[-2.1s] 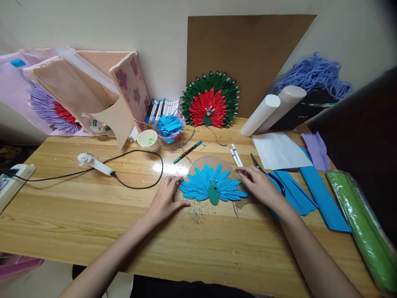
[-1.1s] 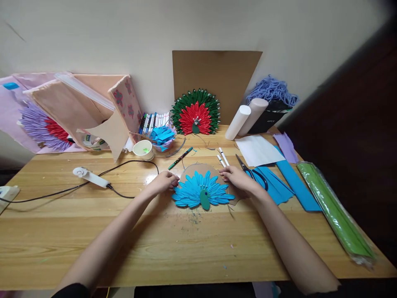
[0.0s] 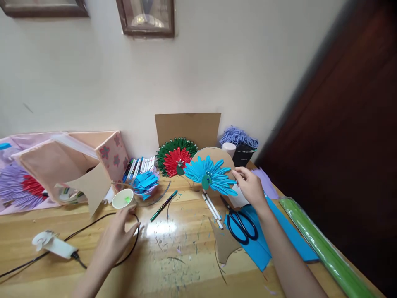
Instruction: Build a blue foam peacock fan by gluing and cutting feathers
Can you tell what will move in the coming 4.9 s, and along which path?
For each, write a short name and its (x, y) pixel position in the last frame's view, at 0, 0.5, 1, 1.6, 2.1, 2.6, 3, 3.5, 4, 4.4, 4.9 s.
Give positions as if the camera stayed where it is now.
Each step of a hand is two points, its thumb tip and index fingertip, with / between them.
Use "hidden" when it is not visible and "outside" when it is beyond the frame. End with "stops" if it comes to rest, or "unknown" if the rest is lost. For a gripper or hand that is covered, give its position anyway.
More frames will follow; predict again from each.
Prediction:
blue peacock fan on cardboard: (210, 171) (204, 176) (185, 212) (181, 222) (182, 225) (226, 180) (226, 204) (178, 201) stops
black scissors: (238, 222) (238, 222) (238, 222) (238, 222) (238, 222) (238, 222) (238, 222) (238, 222) (254, 227) (279, 204) (252, 220)
blue craft sheet: (253, 240) (253, 240) (253, 240) (253, 240) (253, 240) (253, 240) (253, 240) (253, 240) (268, 252) (268, 246) (198, 283)
left hand: (140, 221)/(136, 208) (153, 233)/(151, 219) (142, 227)/(152, 226) (151, 231)/(153, 240) (152, 231)/(153, 233) (160, 241)/(164, 237) (178, 251)/(180, 255) (185, 237)/(190, 230) (230, 214)/(230, 214) (257, 230)/(244, 221) (184, 234)/(183, 233)
right hand: (233, 172)/(231, 173) (227, 174)/(224, 176) (202, 197)/(202, 200) (194, 206)/(198, 210) (196, 209)/(200, 213) (247, 176)/(248, 176) (245, 198)/(244, 199) (237, 205)/(236, 202) (254, 232)/(258, 232) (280, 212)/(284, 210) (257, 226)/(261, 225)

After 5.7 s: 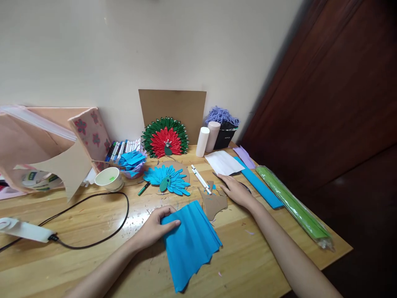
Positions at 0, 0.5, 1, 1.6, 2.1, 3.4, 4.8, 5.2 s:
black scissors: (243, 187) (235, 191) stops
blue craft sheet: (190, 243) (183, 239) (189, 217) (187, 206) (189, 208) (175, 213) (183, 225) (183, 226)
left hand: (180, 220)/(176, 223) (177, 216)/(179, 211) (176, 214)/(170, 201) (171, 206)/(170, 206) (173, 208)/(173, 202) (174, 212)/(177, 218) (179, 212)/(180, 220) (180, 216)/(182, 215)
right hand: (221, 184)/(215, 175) (192, 214)/(188, 200) (200, 199)/(200, 197) (205, 190)/(207, 190) (207, 190)/(206, 184) (176, 221)/(178, 224) (186, 212)/(186, 210) (186, 214)/(189, 213)

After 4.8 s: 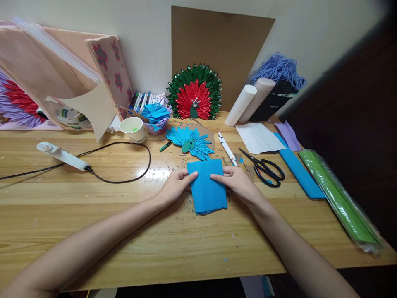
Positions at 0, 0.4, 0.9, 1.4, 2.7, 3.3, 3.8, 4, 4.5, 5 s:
blue craft sheet: (207, 186) (207, 187) (203, 186) (202, 185) (198, 183) (196, 181) (197, 176) (200, 178) (199, 177) (200, 172)
left hand: (202, 173)/(200, 181) (204, 178)/(203, 177) (195, 171)/(193, 175) (196, 176)/(192, 168) (192, 185)/(186, 163) (192, 183)/(185, 176) (197, 177)/(194, 176) (198, 178)/(193, 179) (197, 175)/(192, 176) (199, 183)/(194, 183)
right hand: (210, 176)/(208, 174) (209, 177)/(209, 178) (209, 171)/(212, 180) (206, 184)/(203, 174) (203, 183)/(206, 172) (205, 178)/(207, 171) (207, 177)/(208, 176) (208, 177)/(208, 177) (207, 176)/(206, 177) (204, 181)/(204, 178)

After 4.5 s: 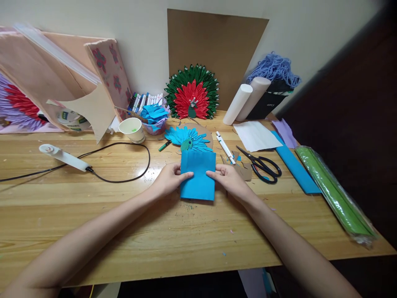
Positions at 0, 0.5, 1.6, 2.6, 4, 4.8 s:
blue craft sheet: (198, 175) (199, 170) (163, 178) (162, 179) (163, 177) (163, 181)
black and teal marker pen: (168, 142) (168, 142) (168, 142) (155, 137) (176, 208) (198, 207)
left hand: (195, 174)/(191, 175) (198, 180)/(193, 181) (160, 184)/(151, 162) (165, 193)/(177, 180) stops
right hand: (205, 174)/(204, 175) (202, 178)/(203, 176) (176, 176)/(173, 174) (154, 141)/(150, 139) (176, 213)/(174, 198) (187, 202)/(187, 209)

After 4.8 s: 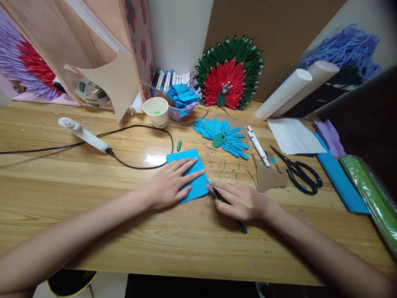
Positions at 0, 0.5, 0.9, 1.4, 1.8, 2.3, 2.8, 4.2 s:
black and teal marker pen: (228, 208) (234, 196) (239, 185) (238, 183) (239, 185) (242, 178) (245, 182) (239, 185)
left hand: (192, 188)/(205, 172) (194, 192)/(208, 175) (197, 194)/(206, 172) stops

